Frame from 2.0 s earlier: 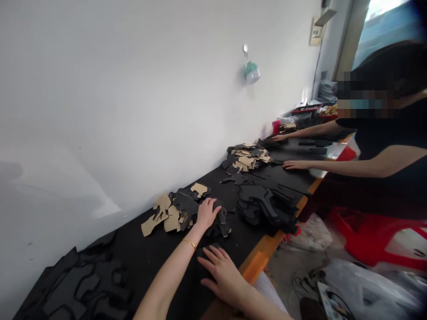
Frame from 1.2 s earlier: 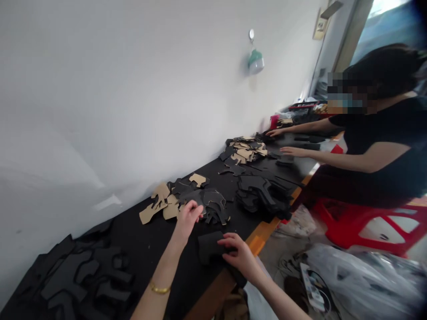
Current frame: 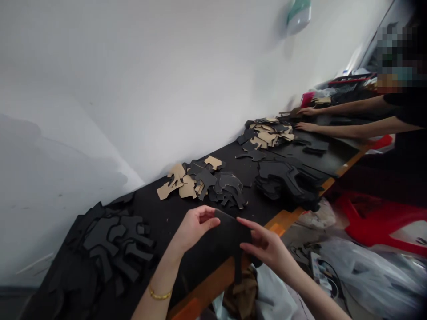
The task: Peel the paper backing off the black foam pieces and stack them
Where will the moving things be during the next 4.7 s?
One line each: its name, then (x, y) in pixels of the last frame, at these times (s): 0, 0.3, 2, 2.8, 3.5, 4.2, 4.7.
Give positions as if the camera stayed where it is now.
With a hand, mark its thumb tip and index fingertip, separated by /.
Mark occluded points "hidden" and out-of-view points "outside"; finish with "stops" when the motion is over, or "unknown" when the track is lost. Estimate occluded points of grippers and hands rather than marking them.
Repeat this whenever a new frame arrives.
black foam piece: (225, 231) (231, 249) (198, 218) (231, 226) stops
left hand: (219, 217)/(219, 213) (234, 239)/(233, 236) (182, 195)/(179, 197) (214, 212)/(210, 210) (216, 218)/(212, 213) stops
right hand: (240, 244)/(235, 218) (237, 233)/(233, 236) (320, 252)/(322, 257) (269, 261)/(271, 248) (257, 256)/(250, 249) stops

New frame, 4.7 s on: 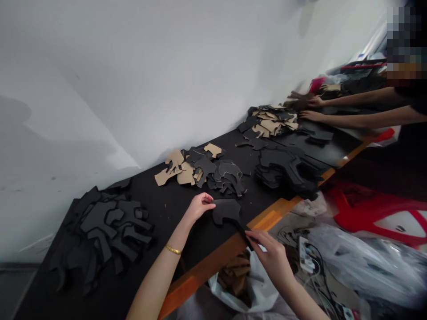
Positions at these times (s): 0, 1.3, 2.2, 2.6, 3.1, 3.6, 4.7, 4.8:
left hand: (217, 207)/(213, 202) (217, 206)/(213, 202) (217, 205)/(213, 201) (216, 206)/(213, 201) (217, 206)/(213, 201) (217, 205)/(213, 201) (213, 201)/(213, 202) (209, 200)/(211, 198)
right hand: (252, 239)/(244, 235) (251, 229)/(244, 226) (251, 232)/(244, 230) (250, 233)/(243, 230) (251, 235)/(244, 233) (256, 242)/(244, 233) (220, 241)/(211, 215) (220, 242)/(211, 216)

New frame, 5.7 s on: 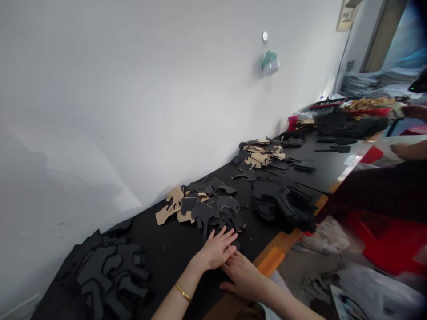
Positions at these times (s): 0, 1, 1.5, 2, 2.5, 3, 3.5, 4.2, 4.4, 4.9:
black foam piece: (230, 246) (240, 220) (269, 189) (265, 188) stops
black foam piece: (203, 212) (197, 212) (215, 244) (221, 264) (223, 271) (227, 268) (241, 265) (215, 233) (217, 235) (222, 241)
tan paper backing: hidden hidden hidden hidden hidden (227, 250) (276, 238) outside hidden hidden
left hand: (236, 248)/(241, 236) (190, 203)/(188, 205) (206, 228)/(205, 227) (222, 254)/(223, 251) (225, 259)/(226, 258) (224, 260)/(227, 264) (225, 279)/(219, 281) (200, 229)/(196, 222) (204, 229)/(198, 224) (207, 234)/(203, 230)
right hand: (221, 290)/(211, 261) (258, 244)/(247, 233) (272, 199)/(270, 191) (222, 248)/(221, 254) (224, 253)/(226, 262) (228, 245)/(231, 252) (287, 219)/(295, 213) outside (258, 292)/(254, 281) (253, 274)/(251, 272)

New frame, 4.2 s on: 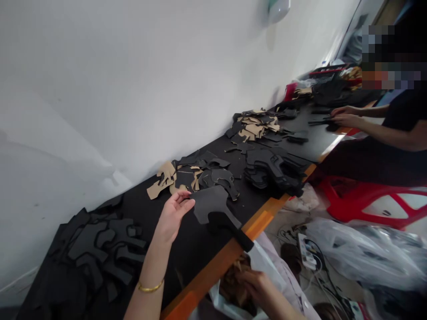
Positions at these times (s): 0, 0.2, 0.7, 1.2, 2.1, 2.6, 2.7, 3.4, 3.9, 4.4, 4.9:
black foam piece: (211, 204) (213, 206) (217, 211) (217, 215) stops
left hand: (195, 201)/(189, 194) (199, 201)/(192, 196) (202, 205)/(197, 201) (207, 213)/(202, 208) stops
right hand: (241, 275)/(234, 280) (251, 249)/(248, 242) (247, 236)/(244, 233) (244, 239)/(241, 234) (244, 238)/(242, 235) (245, 236)/(242, 234) (246, 235)/(241, 234) (246, 236)/(239, 238) (242, 235)/(242, 240) (248, 237)/(245, 247) (247, 236)/(243, 245)

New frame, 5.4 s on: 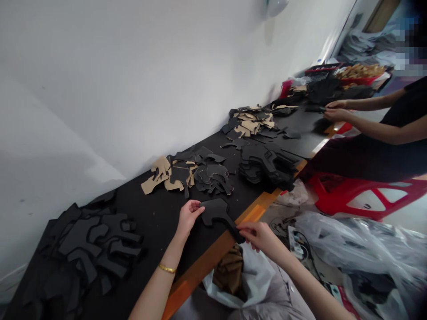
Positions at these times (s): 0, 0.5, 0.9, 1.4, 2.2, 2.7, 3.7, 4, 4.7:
black foam piece: (215, 211) (213, 212) (208, 214) (206, 213) (212, 211) (227, 193) (257, 155) stops
black foam piece: hidden hidden hidden hidden (217, 171) (217, 172) (216, 173) (216, 162) (210, 217)
left hand: (205, 208)/(200, 204) (206, 208)/(201, 204) (203, 208)/(203, 204) (197, 203)/(198, 199) (210, 175)/(206, 172) (208, 167)/(207, 163) (217, 175)/(207, 168) (211, 157)/(212, 159) (219, 206)/(221, 203)
right hand: (241, 233)/(236, 232) (223, 221)/(217, 207) (205, 226)/(203, 207) (204, 227)/(201, 207) (233, 231)/(217, 220) unknown

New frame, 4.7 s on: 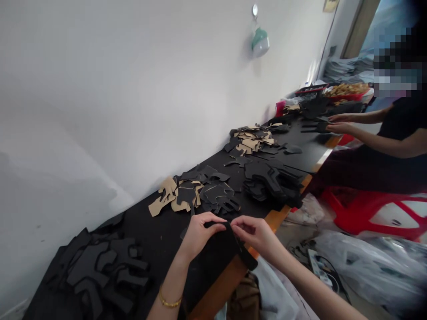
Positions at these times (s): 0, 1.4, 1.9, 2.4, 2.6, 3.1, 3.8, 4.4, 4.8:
black foam piece: (219, 238) (88, 268) (165, 199) (189, 209) (216, 221) (219, 225) (221, 230) stops
tan paper backing: hidden (206, 215) (242, 305) (236, 289) stops
left hand: (226, 227)/(228, 223) (36, 263)/(59, 256) (149, 200)/(149, 194) (173, 199)/(172, 195) (199, 206)/(198, 203) (203, 217)/(203, 214) (208, 226)/(206, 221) stops
right hand: (230, 227)/(229, 231) (220, 202)/(217, 208) (255, 304)/(250, 301) (246, 287)/(245, 288) (246, 249)/(245, 250) (245, 248)/(249, 260) (245, 250)/(250, 259) stops

